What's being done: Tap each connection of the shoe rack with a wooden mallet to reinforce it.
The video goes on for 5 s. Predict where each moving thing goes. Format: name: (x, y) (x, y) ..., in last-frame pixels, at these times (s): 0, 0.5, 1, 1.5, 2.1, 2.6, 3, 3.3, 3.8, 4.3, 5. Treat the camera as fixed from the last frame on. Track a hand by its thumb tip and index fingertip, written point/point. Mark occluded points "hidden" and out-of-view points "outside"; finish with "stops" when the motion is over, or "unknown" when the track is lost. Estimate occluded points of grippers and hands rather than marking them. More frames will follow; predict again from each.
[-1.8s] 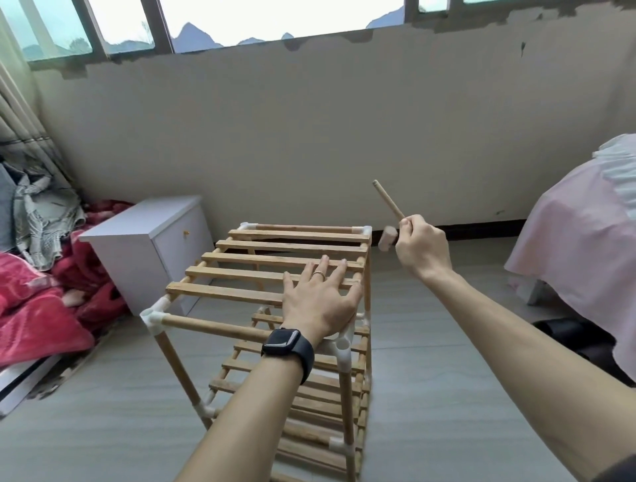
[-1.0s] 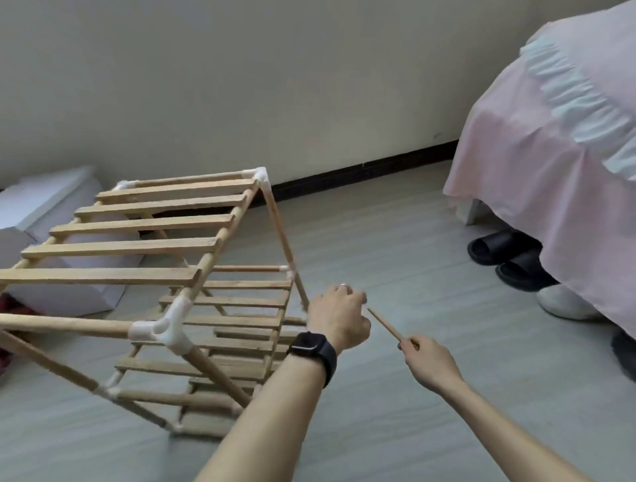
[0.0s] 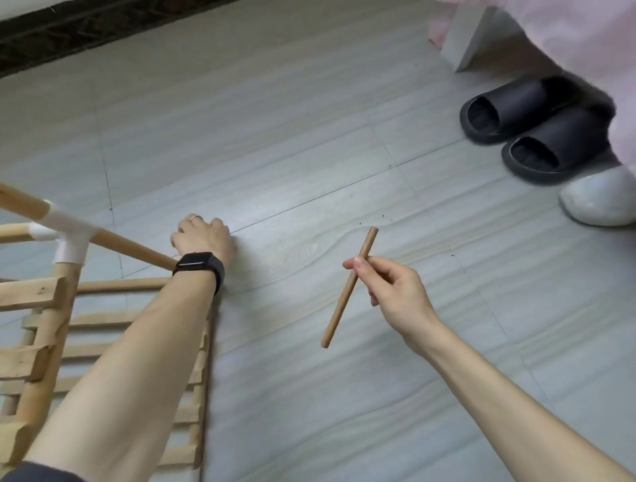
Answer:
wooden slatted shoe rack: (65, 348) (65, 348) (65, 348) (65, 348) (65, 348) outside outside outside outside outside hidden
wooden mallet (handle): (350, 287) (440, 362) (451, 418) (432, 405) hidden hidden hidden hidden hidden hidden outside
cylindrical wooden mallet head: hidden (363, 290) (367, 342) (368, 330) hidden hidden hidden hidden hidden hidden outside
left hand: (219, 233)/(211, 230) (356, 277)/(379, 272) (353, 320)/(392, 326) (350, 315)/(373, 324) unknown
right hand: (358, 259)/(346, 267) (419, 315)/(401, 316) (445, 401)/(434, 397) (430, 387)/(417, 404) unknown

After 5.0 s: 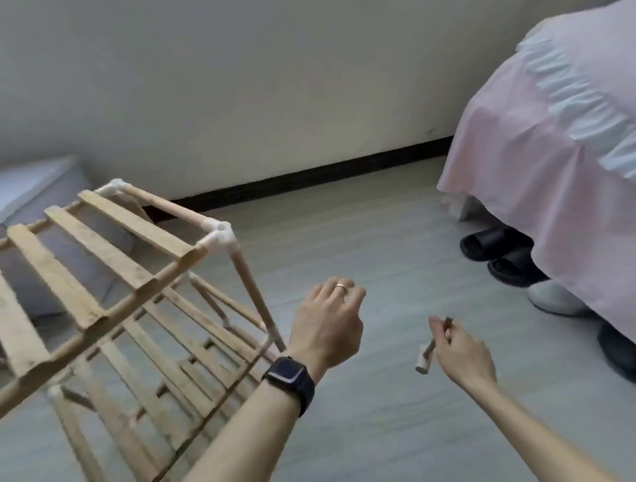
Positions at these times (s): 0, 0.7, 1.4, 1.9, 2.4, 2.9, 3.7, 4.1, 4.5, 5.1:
wooden slatted shoe rack: (134, 343) (134, 343) (134, 343) (130, 372) (204, 322) (261, 305) (258, 275) (252, 298) (231, 326) (182, 318)
wooden mallet (handle): (435, 341) (465, 400) hidden hidden hidden hidden (460, 437) stops
cylindrical wooden mallet head: (424, 360) (450, 366) hidden hidden hidden (449, 367) stops
left hand: (352, 315)/(360, 294) (395, 425)/(392, 389) (250, 300)/(264, 272) outside (18, 287)/outside (110, 242)/(123, 288) (101, 227)/(126, 261) (146, 218)/(127, 210) (218, 329)/(221, 258) (243, 400)/(256, 362)
right hand: (435, 316)/(438, 339) (474, 444)/(468, 424) (305, 330)/(308, 314) (52, 330)/(77, 353) (278, 218)/(262, 228) (312, 192)/(330, 228) (318, 163)/(323, 196) (313, 189)/(303, 213) (275, 238)/(276, 270) (307, 337)/(310, 310)

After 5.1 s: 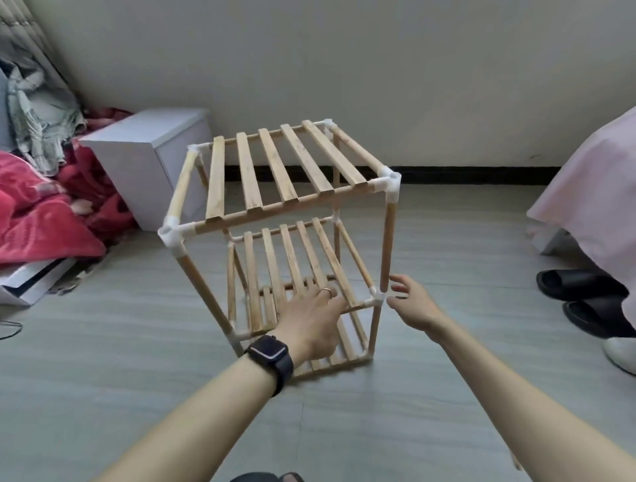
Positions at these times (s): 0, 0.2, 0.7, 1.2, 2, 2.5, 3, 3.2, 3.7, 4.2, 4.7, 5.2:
wooden slatted shoe rack: (288, 253) (288, 253) (291, 241) (288, 240) (289, 233) (305, 242) (287, 245) (289, 244) (286, 244) (287, 243) (279, 252) (286, 244)
wooden mallet (handle): (516, 461) (516, 461) (516, 461) (516, 461) (516, 461) (457, 393) (452, 208) (450, 200) (445, 191) (440, 211) (400, 191) (417, 197)
cylindrical wooden mallet head: (496, 380) (496, 380) (496, 380) (496, 380) (496, 380) (444, 366) (408, 173) (402, 169) (394, 160) (396, 178) (367, 156) (414, 147)
left hand: (329, 323)/(343, 300) (341, 325)/(340, 285) (339, 314)/(348, 279) (309, 313)/(343, 279) (383, 278)/(375, 259) (387, 266)/(384, 271) (389, 240)/(390, 248) (388, 241)/(388, 248) (389, 242)/(388, 247) (389, 244)/(387, 249) (399, 261)/(386, 271) (367, 231)/(360, 222)
right hand: (384, 297)/(388, 278) (381, 293)/(382, 281) (373, 297)/(372, 291) (365, 242)/(374, 261) (486, 417)/(525, 428) (470, 420)/(467, 424) (480, 222)/(472, 231) (479, 208)/(469, 212) (495, 201)/(483, 212) (486, 217)/(476, 226) (431, 194)/(421, 204) (452, 200)/(435, 212)

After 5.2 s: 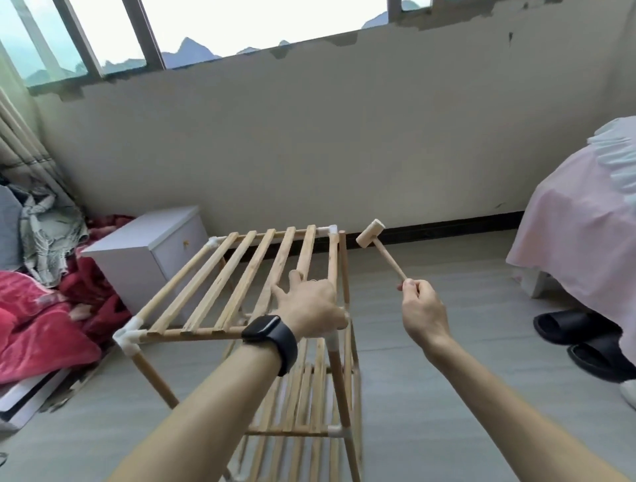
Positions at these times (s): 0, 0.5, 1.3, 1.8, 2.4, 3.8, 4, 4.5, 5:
wooden slatted shoe rack: (263, 343) (231, 393) (251, 393) (251, 401) (233, 399) (209, 338) (202, 336) (194, 365) (188, 376)
wooden mallet (handle): (394, 263) (374, 290) (356, 401) (356, 401) (356, 401) (356, 401) (359, 400) (351, 349) (345, 357)
cylindrical wooden mallet head: (371, 234) (371, 260) (369, 439) (369, 439) (369, 439) hidden hidden (361, 325) (316, 290)
left hand: (337, 319)/(330, 312) (315, 317)/(283, 326) (336, 318)/(321, 324) (332, 330)/(310, 331) (309, 342)/(297, 336) (291, 295)/(270, 276) (292, 292)/(273, 273) (284, 324)/(265, 296) (252, 306)/(243, 328)
right hand: (411, 277)/(399, 289) (344, 310)/(347, 320) (338, 333)/(322, 354) (331, 344)/(321, 369) (319, 346)/(309, 369) (354, 419)/(352, 402) (356, 430)/(356, 421) (343, 333)/(347, 338) (295, 293)/(306, 288)

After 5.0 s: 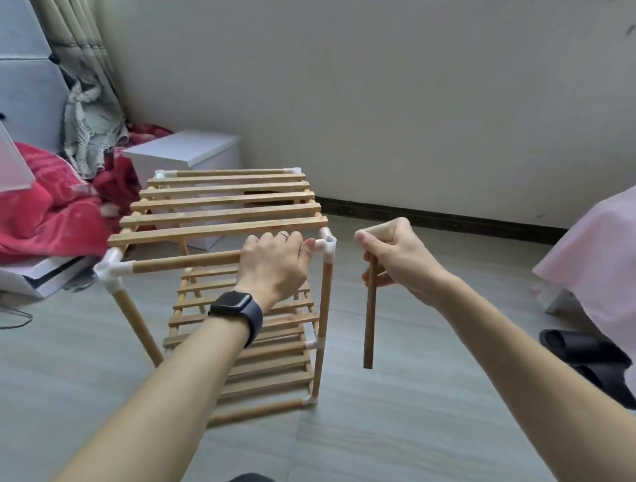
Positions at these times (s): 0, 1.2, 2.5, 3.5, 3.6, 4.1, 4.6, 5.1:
wooden mallet (handle): (371, 310) (370, 200) (388, 180) (353, 153) (354, 172) (385, 205) (361, 252) (371, 209)
cylindrical wooden mallet head: (378, 236) (346, 187) (323, 216) (315, 212) (311, 222) (319, 212) (337, 222) (341, 174)
left hand: (309, 235)/(293, 254) (309, 237)/(296, 247) (301, 196)/(301, 205) (287, 229)/(286, 204) stops
right hand: (357, 233)/(365, 232) (361, 210)/(354, 206) (397, 117)/(383, 162) (320, 128)/(330, 152) (321, 130)/(326, 159) (375, 158)/(359, 189) (364, 259)/(349, 252) (389, 211)/(373, 211)

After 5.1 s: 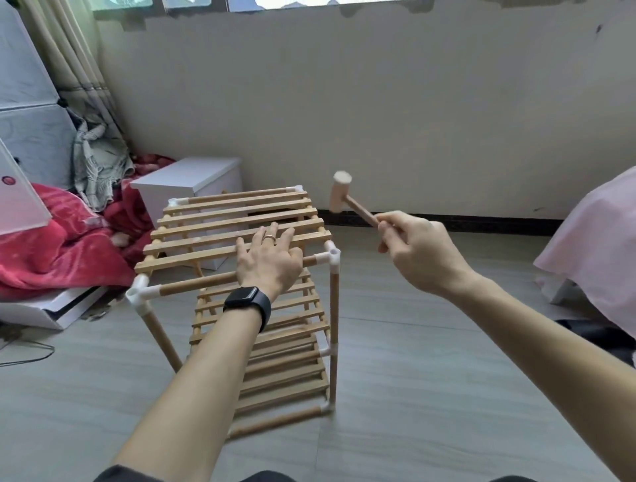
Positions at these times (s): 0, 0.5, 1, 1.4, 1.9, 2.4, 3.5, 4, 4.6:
wooden slatted shoe rack: (248, 303) (249, 301) (247, 298) (250, 305) (247, 287) (247, 287) (247, 287) (255, 300) (352, 282)
wooden mallet (handle): (370, 219) (366, 236) (379, 232) (389, 258) (440, 394) (501, 444) hidden hidden (496, 435)
cylindrical wooden mallet head: (340, 192) (336, 215) (351, 203) (359, 234) (429, 373) (496, 418) hidden hidden (494, 414)
left hand: (294, 247)/(290, 225) (292, 246)/(290, 224) (293, 246)/(290, 225) (293, 243)/(288, 228) (376, 376)/(390, 353) (395, 438)/(394, 414) (201, 370)/(209, 369) (149, 242)/(164, 265) (280, 226)/(281, 251)
right hand: (385, 221)/(371, 222) (382, 243)/(370, 243) (387, 242)/(371, 243) (386, 265)/(371, 267) (447, 415)/(438, 418) outside/(507, 460) (360, 288)/(346, 302) (319, 225)/(316, 253) (434, 227)/(428, 256)

